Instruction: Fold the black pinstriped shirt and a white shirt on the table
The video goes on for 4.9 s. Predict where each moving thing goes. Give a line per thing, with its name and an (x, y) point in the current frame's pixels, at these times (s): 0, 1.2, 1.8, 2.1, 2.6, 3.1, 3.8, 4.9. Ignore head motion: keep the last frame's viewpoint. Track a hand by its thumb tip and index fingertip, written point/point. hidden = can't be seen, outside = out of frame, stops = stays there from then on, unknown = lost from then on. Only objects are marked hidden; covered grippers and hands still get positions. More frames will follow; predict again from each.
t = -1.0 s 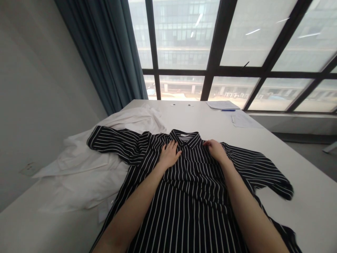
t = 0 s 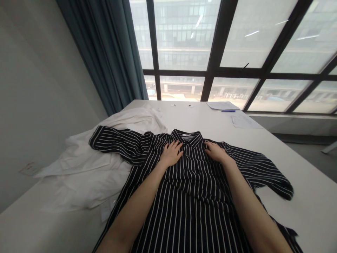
black pinstriped shirt: (191, 188) (191, 189) (191, 190) (191, 190) (192, 191) (191, 184) (190, 179) (188, 178)
left hand: (182, 151)/(183, 144) (172, 147)/(177, 139) (179, 144)/(180, 142) (179, 151)/(183, 144) (181, 151)/(182, 146) (181, 141)/(184, 136) (185, 143)/(183, 135) (159, 128)/(158, 128)
right hand: (205, 150)/(203, 144) (206, 151)/(202, 149) (201, 149)/(200, 148) (204, 150)/(201, 146) (199, 153)/(193, 148) (196, 143)/(193, 137) (190, 140)/(191, 134) (191, 142)/(192, 136)

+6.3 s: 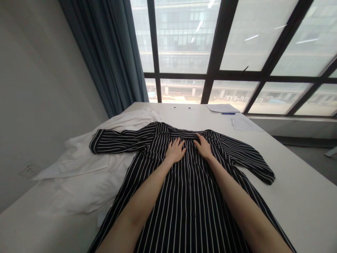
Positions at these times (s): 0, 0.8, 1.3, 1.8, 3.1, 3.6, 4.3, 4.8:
right hand: (195, 141)/(195, 134) (258, 154)/(262, 159) (256, 146)/(255, 146) (236, 152)/(235, 154) (207, 160)/(205, 152) (207, 160)/(205, 151) (204, 157)/(201, 149) (205, 156)/(202, 148)

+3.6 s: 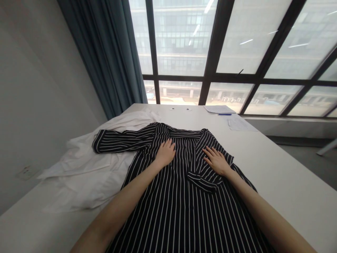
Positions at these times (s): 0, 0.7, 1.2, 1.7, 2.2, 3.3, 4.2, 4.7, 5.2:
left hand: (176, 150)/(175, 144) (200, 184)/(201, 168) (179, 158)/(179, 153) (168, 142)/(169, 138) (186, 154)/(184, 146) (195, 175)/(200, 172) (194, 172)/(198, 171) (190, 167)/(195, 164) (192, 168)/(194, 162)
right hand: (204, 158)/(202, 150) (202, 155)/(199, 147) (202, 154)/(200, 147) (202, 154)/(199, 147) (202, 154)/(200, 146) (220, 150)/(217, 145) (206, 155)/(199, 151) (209, 153)/(207, 146) (212, 150)/(211, 145)

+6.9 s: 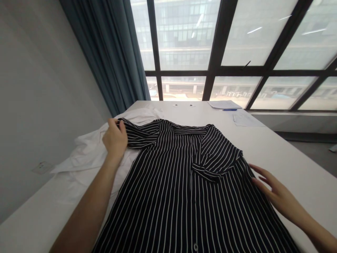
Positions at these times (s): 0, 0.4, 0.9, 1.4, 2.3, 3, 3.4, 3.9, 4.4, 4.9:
left hand: (123, 124)/(118, 122) (179, 170)/(187, 166) (148, 148)/(154, 141) (156, 138)/(163, 135) (161, 130)/(163, 126) (177, 141)/(172, 134) (183, 151)/(186, 146) (184, 153)/(185, 156) (186, 154)/(187, 155) (182, 154)/(179, 143)
right hand: (252, 178)/(248, 165) (210, 176)/(205, 162) (191, 162)/(187, 160) (193, 162)/(187, 159) (182, 180)/(170, 175) (184, 167)/(181, 159) (200, 168)/(198, 160) (201, 159)/(199, 160) (191, 156)/(192, 158) (194, 158)/(189, 154)

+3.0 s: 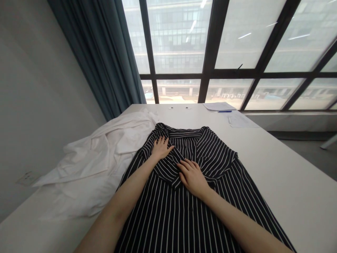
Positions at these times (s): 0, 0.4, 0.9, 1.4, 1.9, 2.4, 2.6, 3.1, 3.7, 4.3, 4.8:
black pinstriped shirt: (188, 183) (189, 183) (187, 183) (188, 183) (188, 183) (188, 183) (188, 183) (188, 182) (189, 190) (190, 198) (190, 200)
left hand: (173, 146)/(168, 139) (178, 156)/(181, 150) (180, 158)/(181, 161) (181, 159)/(182, 161) (178, 159)/(174, 148) (171, 150)/(168, 142) (161, 145)/(159, 138) (163, 138)/(159, 130) (175, 168)/(174, 156) (173, 170)/(173, 157) (140, 242)/(145, 213)
right hand: (180, 173)/(176, 165) (196, 173)/(194, 165) (197, 164)/(195, 165) (187, 162)/(187, 164) (190, 164)/(184, 159) (182, 173)/(179, 161) unknown

